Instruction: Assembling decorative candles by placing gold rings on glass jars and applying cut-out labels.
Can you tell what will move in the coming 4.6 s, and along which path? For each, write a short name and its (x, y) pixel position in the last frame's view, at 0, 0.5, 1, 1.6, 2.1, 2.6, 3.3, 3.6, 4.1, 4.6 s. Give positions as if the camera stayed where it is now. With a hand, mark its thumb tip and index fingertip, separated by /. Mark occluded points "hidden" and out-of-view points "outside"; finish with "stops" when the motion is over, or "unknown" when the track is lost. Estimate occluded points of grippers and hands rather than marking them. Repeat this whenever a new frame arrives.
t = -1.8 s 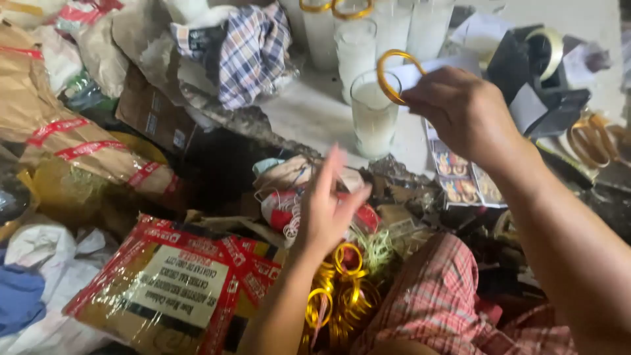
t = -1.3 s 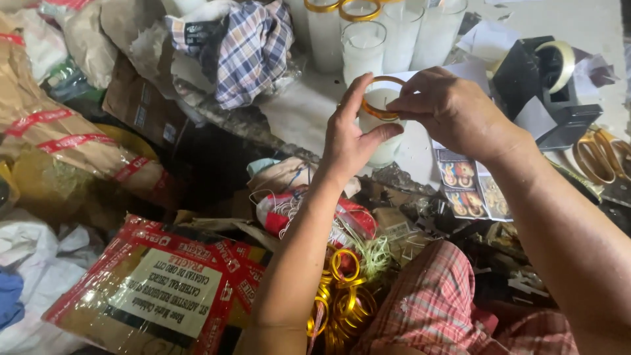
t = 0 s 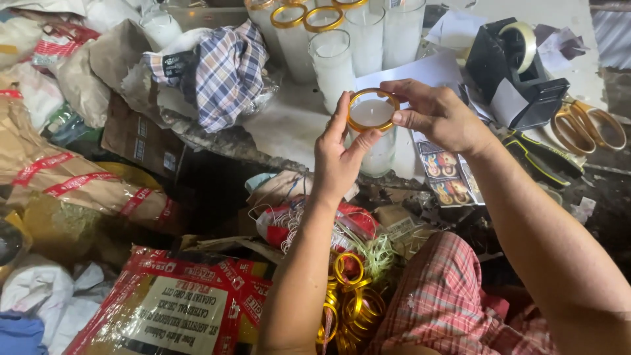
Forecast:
gold ring: (373, 109) (377, 108) (389, 111) (389, 111) (389, 111) (375, 117) (370, 112) stops
glass jar with white candle: (374, 143) (379, 142) (390, 137) (390, 137) (390, 137) (381, 145) (372, 140) stops
left hand: (379, 132)/(345, 94) (377, 133)/(349, 94) (354, 137)/(328, 104) (567, 169)/(567, 158) (386, 143)/(374, 98) (381, 142)/(382, 103) (559, 128)/(569, 122) (551, 92)/(557, 107) (553, 103)/(552, 108) (556, 95)/(558, 105)
right hand: (383, 114)/(380, 87) (390, 115)/(383, 86) (467, 120)/(459, 77) (558, 69)/(560, 77) (517, 80)/(525, 85) (518, 80)/(529, 90) (629, 119)/outside outside (585, 266)/(606, 245) (590, 262)/(601, 242)

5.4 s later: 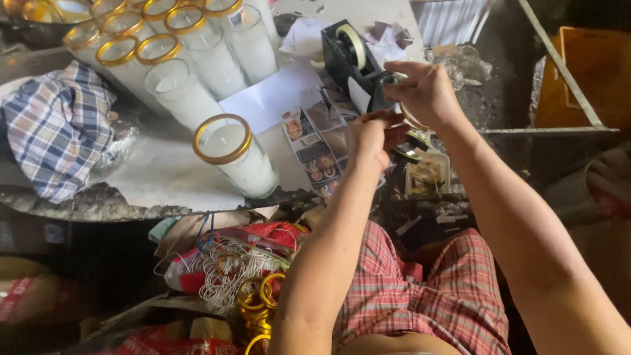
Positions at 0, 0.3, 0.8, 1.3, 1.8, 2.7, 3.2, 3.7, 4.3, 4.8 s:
gold ring: (222, 139) (222, 139) (222, 139) (222, 139) (227, 137) (230, 135) (231, 138) (245, 139) (236, 151) (232, 146)
glass jar with white candle: (242, 164) (242, 164) (242, 164) (242, 164) (245, 162) (248, 160) (249, 161) (261, 162) (254, 176) (250, 171)
left hand: (392, 115)/(397, 113) (392, 119)/(391, 115) (351, 162)/(354, 157) (164, 190)/(161, 178) (193, 142)/(191, 140) (239, 148)/(213, 127) (281, 168)/(190, 122) (272, 172)/(228, 115) (257, 174)/(239, 125) (236, 188)/(235, 116)
right hand: (386, 89)/(387, 65) (390, 85)/(381, 77) (362, 170)/(345, 144) (360, 181)/(354, 166) (358, 159)/(354, 142) (333, 111)/(335, 114) (260, 118)/(238, 110) (324, 144)/(323, 142) (271, 173)/(259, 157) (253, 149)/(246, 138)

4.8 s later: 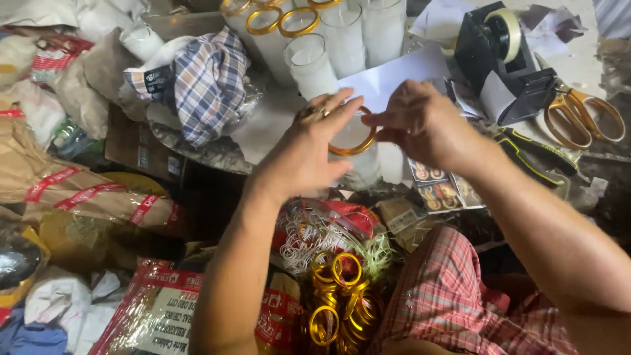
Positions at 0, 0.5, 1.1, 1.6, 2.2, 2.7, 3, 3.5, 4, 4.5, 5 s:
gold ring: (351, 131) (348, 137) (346, 133) (345, 130) (340, 119) (342, 110) (335, 110) (338, 113) stops
glass jar with white candle: (358, 158) (355, 160) (354, 157) (354, 156) (349, 145) (350, 138) (346, 137) (353, 138) stops
left hand: (343, 172)/(362, 103) (361, 162)/(374, 123) (356, 171)/(319, 101) (363, 174)/(337, 99) (336, 153)/(333, 111) (336, 149)/(332, 117) (323, 149)/(326, 120) (321, 142)/(324, 111) (329, 144)/(323, 112) (326, 151)/(332, 128) (329, 150)/(331, 126)
right hand: (371, 138)/(367, 126) (405, 139)/(410, 138) (384, 118)/(377, 101) (365, 131)/(362, 103) (442, 182)/(435, 162) (416, 291)/(404, 268) (459, 276)/(456, 266) (474, 266)/(472, 257) (475, 261)/(476, 251) (477, 272)/(472, 266) (477, 273)/(474, 265)

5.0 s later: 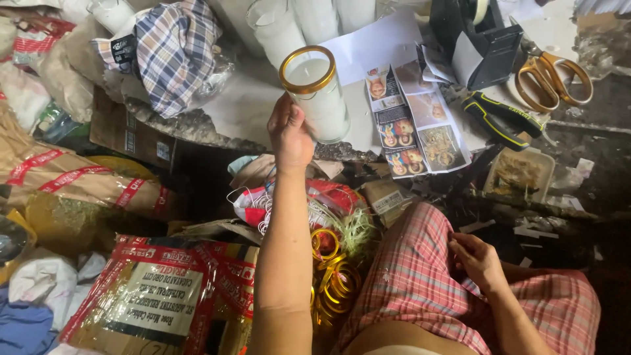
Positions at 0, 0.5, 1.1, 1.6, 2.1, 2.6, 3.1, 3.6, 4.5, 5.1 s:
white sheet of printed picture labels: (397, 87) (397, 87) (397, 87) (397, 87) (397, 87) (397, 87) (397, 87) (402, 90) (392, 134) (414, 143)
cut-out picture label: (400, 143) (400, 143) (400, 143) (400, 143) (400, 143) (400, 143) (400, 143) (400, 143) (364, 196) (372, 211)
left hand: (296, 109)/(300, 88) (296, 111)/(297, 85) (291, 109)/(310, 90) (310, 117)/(307, 92) (318, 116)/(305, 88) (328, 110)/(301, 85) (341, 134)/(293, 113) (409, 160)/(408, 168) (362, 217)/(360, 224) (387, 171)/(385, 174)
right hand: (452, 244)/(450, 238) (451, 245)/(449, 238) (450, 244)/(448, 237) (450, 243)/(448, 237) (450, 243)/(448, 238) (451, 243)/(448, 239) (453, 244)/(451, 238) (452, 248)/(453, 239) (398, 193)/(400, 192) (424, 211)/(429, 198)

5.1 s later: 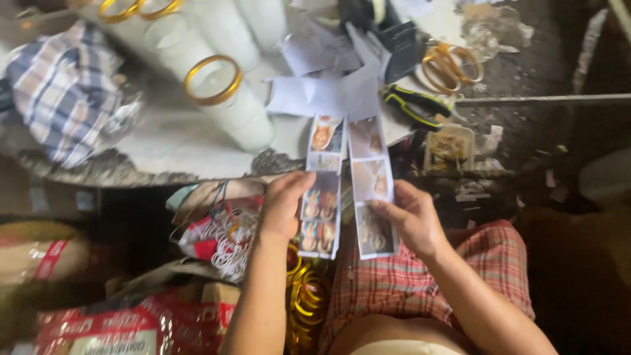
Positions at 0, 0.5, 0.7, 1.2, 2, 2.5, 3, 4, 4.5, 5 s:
white sheet of printed picture labels: (345, 143) (365, 160) (363, 165) (374, 189) (205, 236) (194, 226) (200, 224) (269, 214) (301, 229) (324, 239)
cut-out picture label: (319, 217) (352, 245) (362, 248) (350, 245) (338, 242) (350, 132) (333, 124) (302, 109) hidden hidden
left hand: (322, 176)/(322, 179) (355, 182)/(348, 196) (352, 175)/(353, 185) (370, 177)/(375, 182) (232, 264)/(204, 239) (228, 260)/(218, 236) (224, 250)/(197, 226) (279, 245)/(286, 254) unknown
right hand: (366, 205)/(369, 193) (392, 232)/(395, 213) (398, 240)/(400, 220) (421, 207)/(406, 207) (340, 236)/(331, 222) (350, 129)/(360, 124) (382, 214)/(381, 208) (445, 231)/(451, 221) (479, 224)/(481, 219) (489, 226)/(489, 219)

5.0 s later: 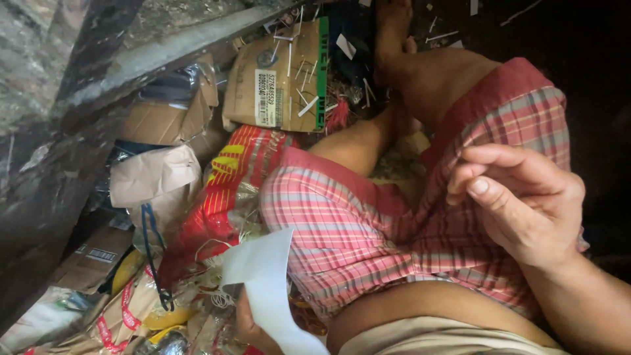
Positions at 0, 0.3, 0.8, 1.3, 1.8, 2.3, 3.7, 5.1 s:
white sheet of printed picture labels: (266, 286) (282, 271) (286, 264) (283, 257) (281, 258) (283, 254) (291, 246) (306, 281)
flat brown cardboard package with green tape: (278, 79) (278, 79) (278, 79) (282, 80) (280, 83) (265, 84) (265, 88) hidden
left hand: (277, 332)/(271, 322) (277, 275)/(265, 266) (281, 271)/(265, 264) (281, 262)/(266, 252) (282, 260)/(264, 251) (280, 257)/(265, 248) (282, 250)/(269, 241) (322, 311)/(305, 286)
right hand: (475, 186)/(474, 149) (394, 57)/(398, 41) (360, 101)/(354, 99) (319, 116)/(322, 114) (329, 94)/(339, 88) (282, 140)/(271, 108) (329, 126)/(332, 128) (376, 274)/(343, 224)

